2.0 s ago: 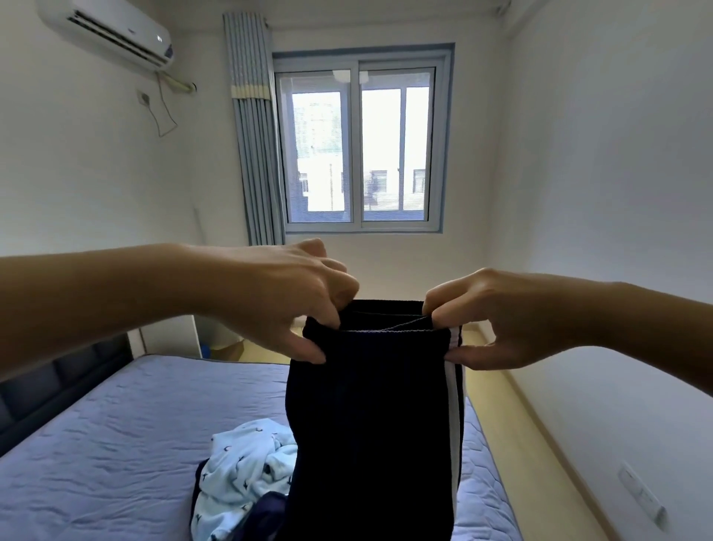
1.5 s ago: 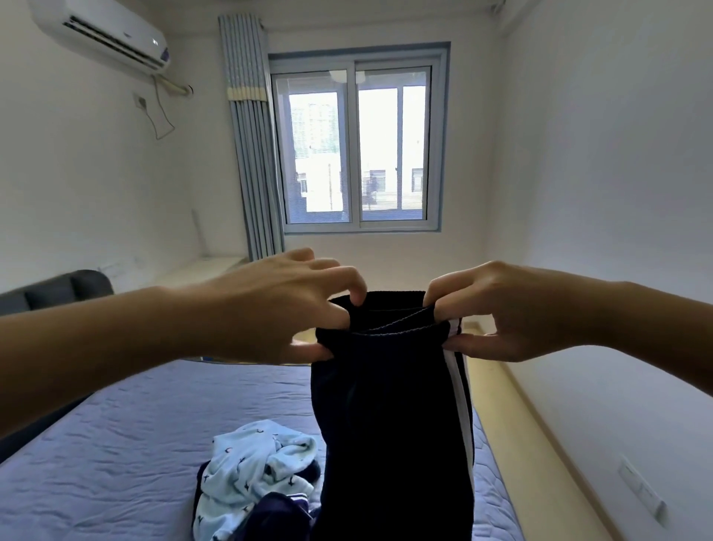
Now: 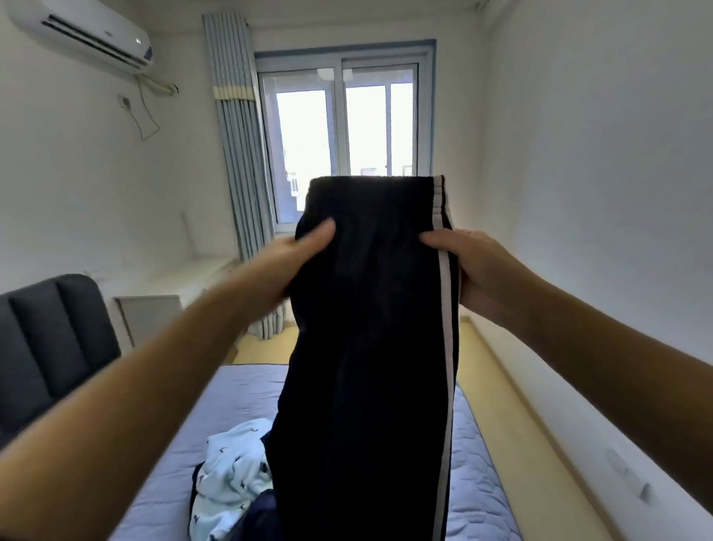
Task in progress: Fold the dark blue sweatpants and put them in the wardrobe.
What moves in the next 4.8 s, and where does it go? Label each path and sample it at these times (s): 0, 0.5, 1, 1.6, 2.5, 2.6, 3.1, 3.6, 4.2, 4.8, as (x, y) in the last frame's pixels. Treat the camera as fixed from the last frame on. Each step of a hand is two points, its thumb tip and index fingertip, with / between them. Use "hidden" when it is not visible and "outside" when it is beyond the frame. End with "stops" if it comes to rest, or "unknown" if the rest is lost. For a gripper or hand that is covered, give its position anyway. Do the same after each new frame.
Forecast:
dark blue sweatpants with white stripes: (370, 368) (401, 433) (404, 503) (416, 318) (405, 537) outside outside outside outside outside
left hand: (343, 237)/(345, 244) (342, 303)/(367, 315) (367, 393)/(373, 397) (401, 207)/(397, 208) outside outside outside outside outside (402, 525)/(399, 527)
right hand: (417, 242)/(404, 247) (442, 329)/(416, 335) (441, 389)/(430, 392) (442, 211)/(443, 208) outside outside outside outside outside (435, 528)/(436, 525)

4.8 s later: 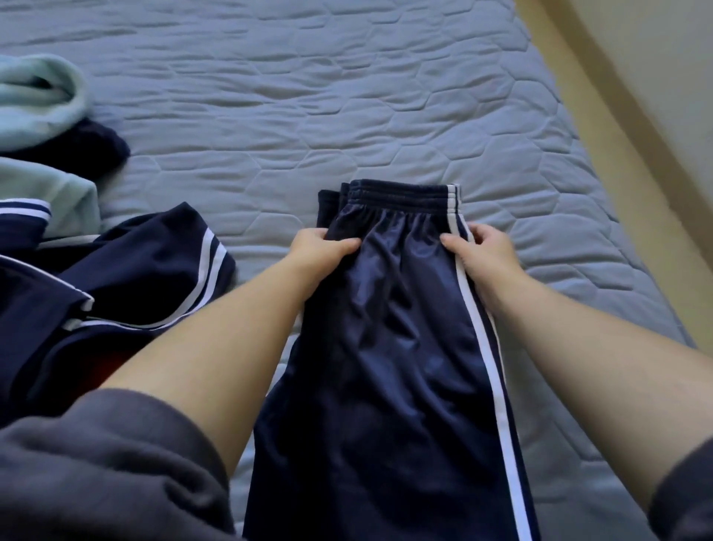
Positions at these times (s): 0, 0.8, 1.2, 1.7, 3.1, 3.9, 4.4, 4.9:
dark blue sweatpants with white stripes: (388, 374) (395, 347) hidden hidden hidden (426, 435) outside (490, 465)
left hand: (360, 237)/(353, 241) (374, 157)/(367, 144) unknown
right hand: (441, 234)/(444, 227) (471, 193)/(475, 161) unknown

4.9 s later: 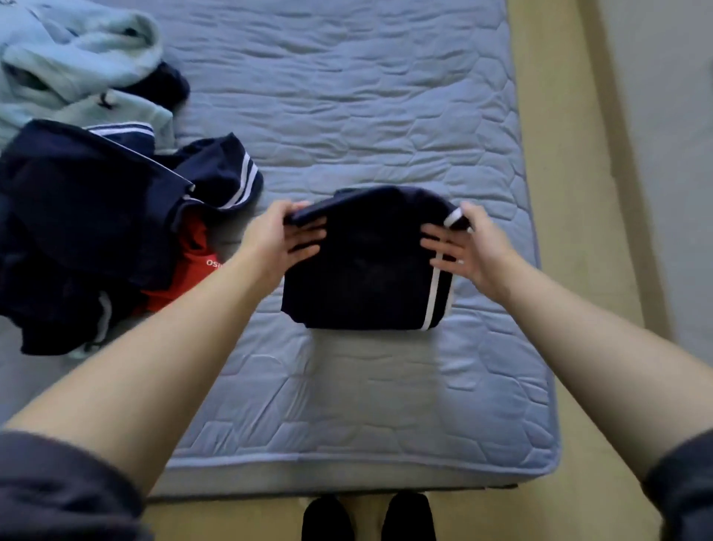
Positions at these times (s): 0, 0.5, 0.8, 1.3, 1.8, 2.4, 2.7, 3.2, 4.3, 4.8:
dark blue sweatpants with white stripes: (370, 262) (369, 248) (375, 290) (362, 377) hidden hidden hidden hidden hidden hidden
left hand: (299, 208)/(316, 204) (333, 254)/(310, 261) (350, 320)/(341, 314) (293, 366)/(278, 376) unknown
right hand: (456, 208)/(436, 215) (404, 256)/(414, 265) (412, 313)/(407, 314) (434, 362)/(423, 373) unknown

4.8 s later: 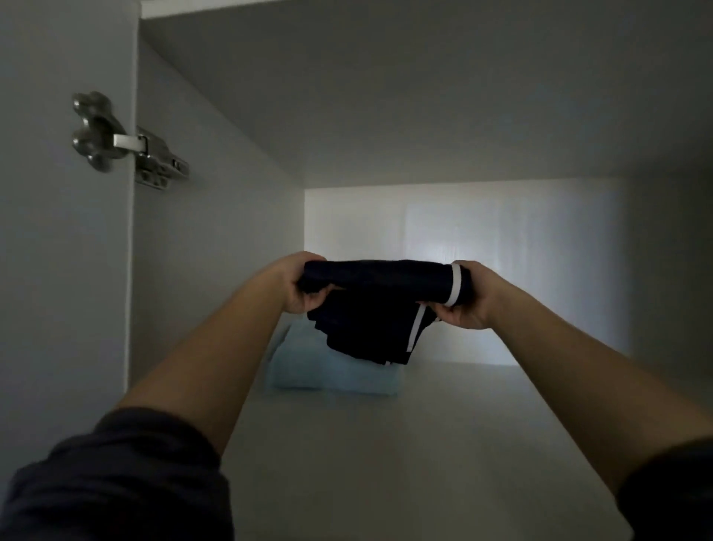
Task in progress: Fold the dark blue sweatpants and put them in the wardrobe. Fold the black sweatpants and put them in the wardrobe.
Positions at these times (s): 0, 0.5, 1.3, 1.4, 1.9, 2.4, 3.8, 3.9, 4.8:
dark blue sweatpants with white stripes: (379, 301) (339, 332) (350, 332) (350, 331) (347, 346) (349, 336) hidden hidden hidden
left hand: (333, 273)/(337, 279) (303, 322)/(298, 323) (303, 293)/(304, 289) (305, 290)/(306, 286) (353, 319)/(346, 306) (333, 324)/(311, 311) unknown
right hand: (435, 273)/(424, 282) (377, 330)/(378, 336) (385, 298)/(391, 293) (382, 304)/(388, 306) (371, 319)/(376, 303) (372, 324)/(380, 335) unknown

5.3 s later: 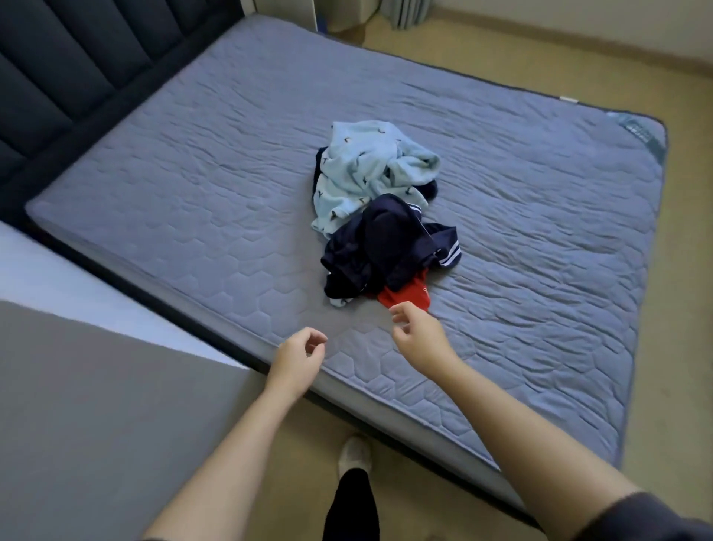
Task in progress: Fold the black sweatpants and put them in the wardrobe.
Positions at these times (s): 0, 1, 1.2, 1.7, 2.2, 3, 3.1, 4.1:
black sweatpants with white stripes: (384, 248) (385, 241) (388, 234) (516, 186) outside hidden hidden outside
left hand: (321, 349)/(328, 346) (338, 254)/(342, 241) (352, 219)/(347, 216) outside/(470, 48) unknown
right hand: (397, 326)/(391, 311) (373, 269)/(374, 271) (405, 241)/(405, 242) (657, 181)/(641, 186) unknown

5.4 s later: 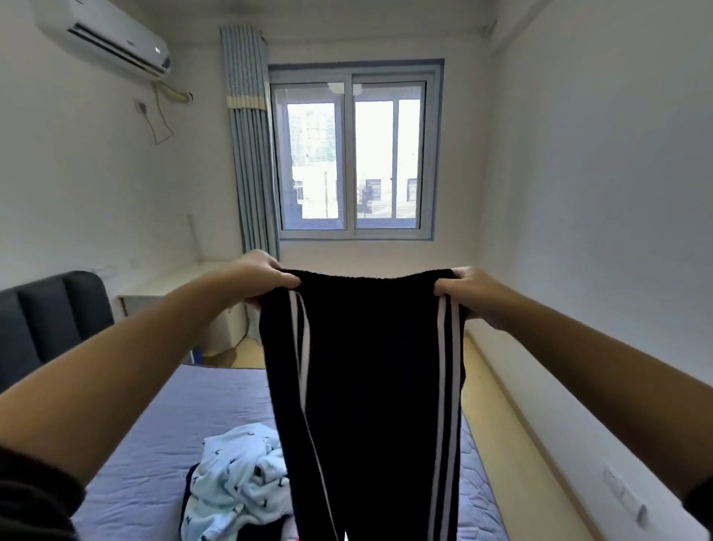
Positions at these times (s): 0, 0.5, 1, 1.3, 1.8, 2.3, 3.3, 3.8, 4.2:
black sweatpants with white stripes: (373, 407) (375, 442) (360, 508) (360, 540) outside outside outside outside (407, 511)
left hand: (302, 281)/(292, 291) (357, 319)/(353, 329) (356, 391)/(344, 393) (371, 417)/(354, 384) (359, 440)/(350, 390) (381, 438)/(377, 426) (380, 444)/(384, 437) (379, 438)/(384, 435) (354, 406)/(356, 398)
right hand: (431, 291)/(427, 292) (380, 323)/(378, 320) (383, 393)/(368, 389) (370, 439)/(367, 400) (421, 431)/(418, 396) (446, 432)/(445, 399) (462, 443)/(447, 422) (461, 471)/(447, 465) (453, 425)/(482, 423)

